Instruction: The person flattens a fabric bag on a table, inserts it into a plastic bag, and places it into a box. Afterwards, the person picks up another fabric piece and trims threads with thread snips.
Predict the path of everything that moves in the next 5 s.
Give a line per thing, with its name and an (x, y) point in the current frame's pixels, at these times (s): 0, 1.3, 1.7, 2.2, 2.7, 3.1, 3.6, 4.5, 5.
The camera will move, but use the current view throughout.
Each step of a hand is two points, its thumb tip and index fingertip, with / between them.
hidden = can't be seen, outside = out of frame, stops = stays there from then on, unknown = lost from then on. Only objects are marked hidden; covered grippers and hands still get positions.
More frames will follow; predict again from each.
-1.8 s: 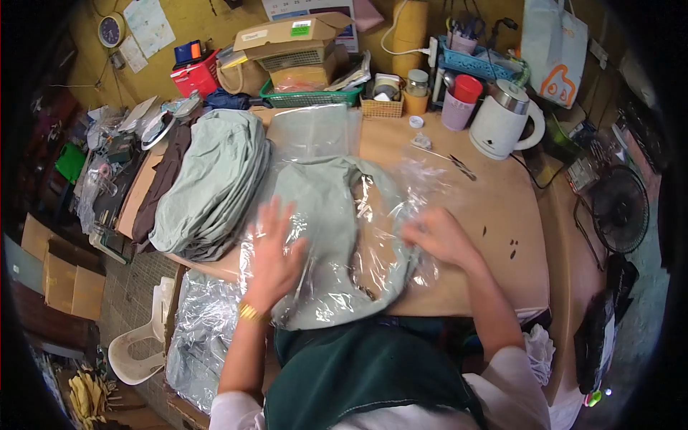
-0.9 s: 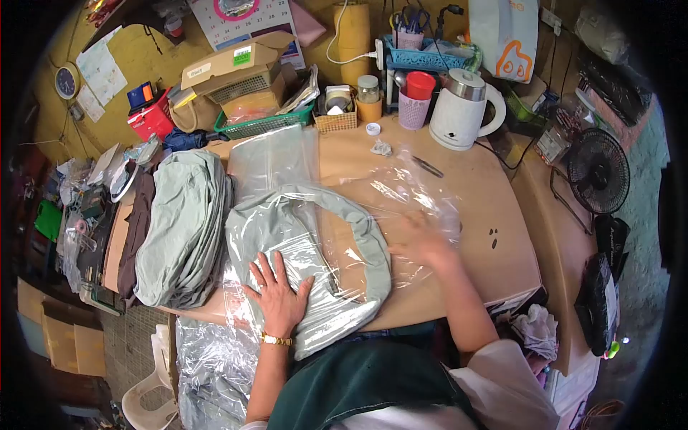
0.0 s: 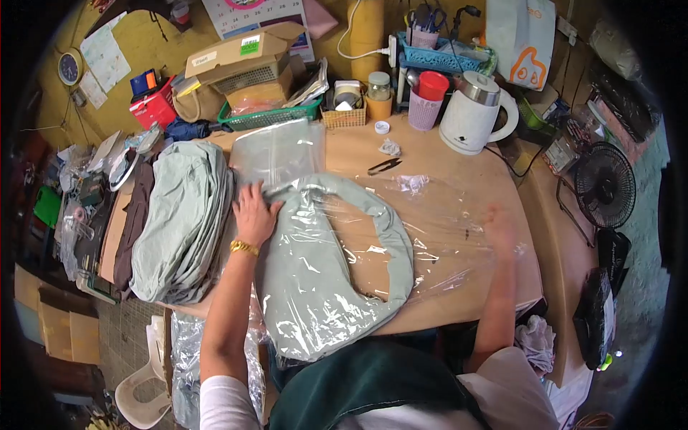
pale green fabric shoulder bag: (323, 269) (323, 269) (214, 318) (173, 233) (260, 298) (272, 303) (281, 294) (297, 293) (295, 300)
clear plastic bag: (378, 258) (363, 254) (348, 173) (281, 124) (301, 282) (343, 272) (280, 267) (302, 269) (294, 287)
left hand: (277, 203)/(263, 190) (185, 325)/(169, 301) unknown
right hand: (492, 217)/(493, 207) (439, 209)/(455, 195) outside outside (421, 217)/(424, 225) (431, 193)/(436, 204) (433, 198)/(436, 182) (477, 154)/(485, 148) (447, 149)/(452, 150)

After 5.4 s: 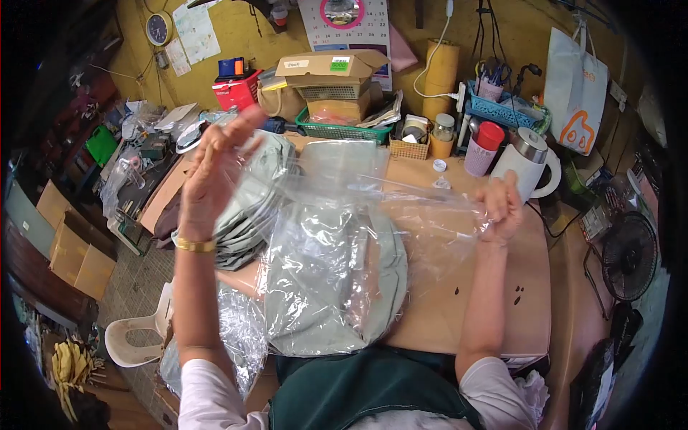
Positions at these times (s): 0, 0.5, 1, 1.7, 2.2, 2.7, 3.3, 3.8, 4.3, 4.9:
pale green fabric shoulder bag: (333, 277) (326, 277) (328, 277) (328, 277) (328, 272) (316, 273) stops
clear plastic bag: (342, 253) (337, 266) (334, 271) (333, 273) (334, 266) (324, 269) stops
left hand: (213, 148)/(223, 148) (367, 228)/(363, 163) (364, 250)/(372, 236) (364, 235)/(370, 232) (358, 260)/(352, 261) (377, 262)/(367, 231) (359, 246)/(364, 239) (344, 247)/(355, 248) (358, 239)/(369, 252) (374, 265)/(374, 254)
right hand: (522, 201)/(515, 196) (384, 203)/(389, 205) (389, 197)/(388, 193) (388, 211)/(368, 191) (383, 249)/(385, 229) (373, 241)/(372, 235) (380, 244)/(378, 227) (385, 248)/(380, 243) (375, 250)/(381, 252) (376, 245)/(382, 240)

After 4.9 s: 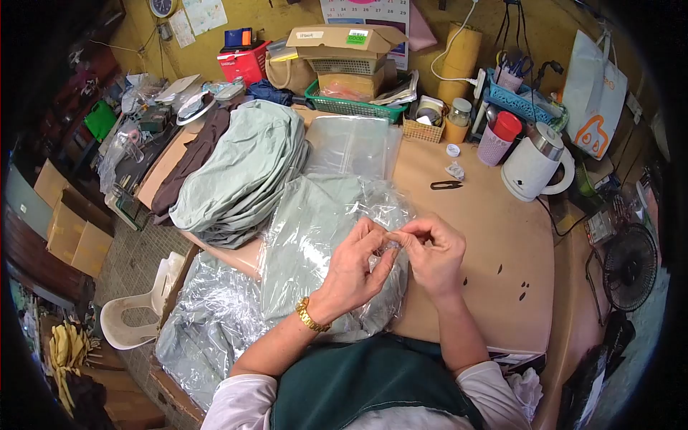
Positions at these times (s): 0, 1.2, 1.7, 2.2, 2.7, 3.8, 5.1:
pale green fabric shoulder bag: (331, 258) (340, 258) (375, 230) (431, 234) (418, 242) (418, 243) (406, 246)
clear plastic bag: (339, 255) (346, 253) (388, 176) (387, 242) (371, 246) (371, 258) (357, 260)
left hand: (392, 252)/(393, 241) (397, 254)/(394, 247) (419, 8)/(424, 9) (269, 233)/(268, 227) (262, 209)/(257, 210) (275, 278)/(274, 270) (233, 254)/(236, 257)
right hand: (397, 231)/(403, 226) (417, 231)/(413, 236) (427, 220)/(408, 225) (479, 252)/(490, 233) (404, 193)/(412, 177) (407, 192)/(416, 176) (415, 222)/(427, 197)

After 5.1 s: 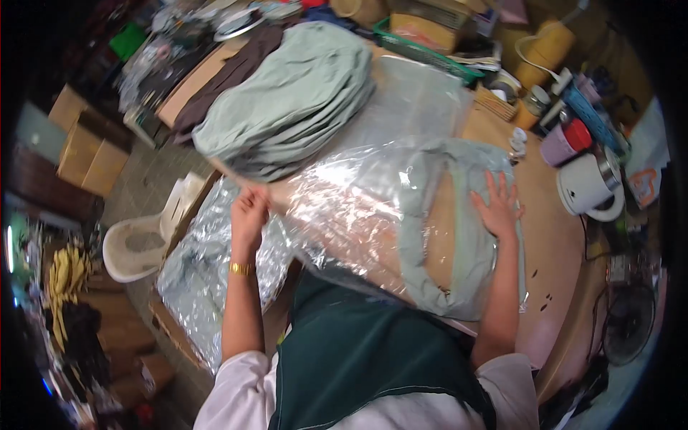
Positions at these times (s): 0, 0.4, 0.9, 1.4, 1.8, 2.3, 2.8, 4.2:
pale green fabric shoulder bag: (466, 226) (437, 250) (115, 332) (166, 316) (169, 303) (177, 286) (200, 287) (200, 287)
clear plastic bag: (406, 224) (411, 228) (108, 236) (167, 301) (185, 283) (195, 265) (230, 266) (230, 266)
left hand: (266, 191)/(268, 194) (329, 242)/(287, 197) (205, 249)/(242, 231) (169, 339)/(154, 325) (226, 275)/(193, 247) (229, 237)/(195, 226) (180, 280)/(163, 281) (94, 283)/(96, 276)
right hand: (473, 199)/(490, 176) (454, 245)/(467, 204) unknown

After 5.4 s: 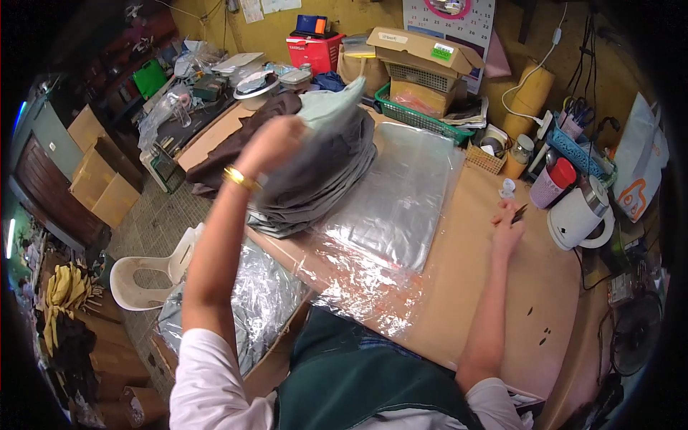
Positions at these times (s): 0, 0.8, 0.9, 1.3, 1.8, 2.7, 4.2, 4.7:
black thread snips: (518, 214) (484, 216) (462, 193) (439, 214) (464, 221) (505, 267) (396, 206) (394, 209)
green and brown fabric piece: (301, 140) (413, 266) (414, 268) (413, 276) (407, 275) (409, 273) (449, 285) (448, 290)
left hand: (298, 141)/(301, 136) (364, 287)/(366, 265) (385, 305)/(383, 264) (358, 291)/(357, 266) (406, 255)/(407, 239) (294, 245)/(294, 253) (350, 217)/(352, 213) (378, 217)/(377, 214)
right hand: (510, 204)/(502, 203) (477, 219)/(476, 222) (452, 197)/(451, 203) (436, 212)/(436, 214) (455, 226)/(450, 228) (502, 270)/(510, 261) (384, 215)/(389, 217) (384, 208)/(385, 203)

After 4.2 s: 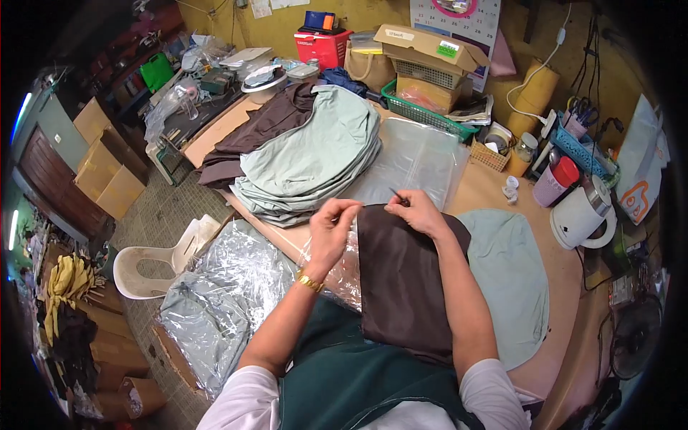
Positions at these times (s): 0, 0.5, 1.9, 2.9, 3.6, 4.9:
black thread snips: (400, 198) (398, 201) (431, 197) (435, 201) (500, 134) (415, 233)
green and brown fabric piece: (451, 279) (462, 281) (454, 276) (463, 280) (468, 262) (470, 243)
left hand: (355, 207)/(356, 203) (382, 208)/(381, 205) (374, 190)/(381, 188) (375, 192)/(381, 205) (400, 261)/(389, 271) (371, 264)/(358, 265)
right hand: (388, 206)/(393, 209) (389, 199)/(389, 194) (411, 203)/(419, 200) (414, 199)/(420, 195) (489, 125)/(492, 129) (399, 245)/(404, 245)

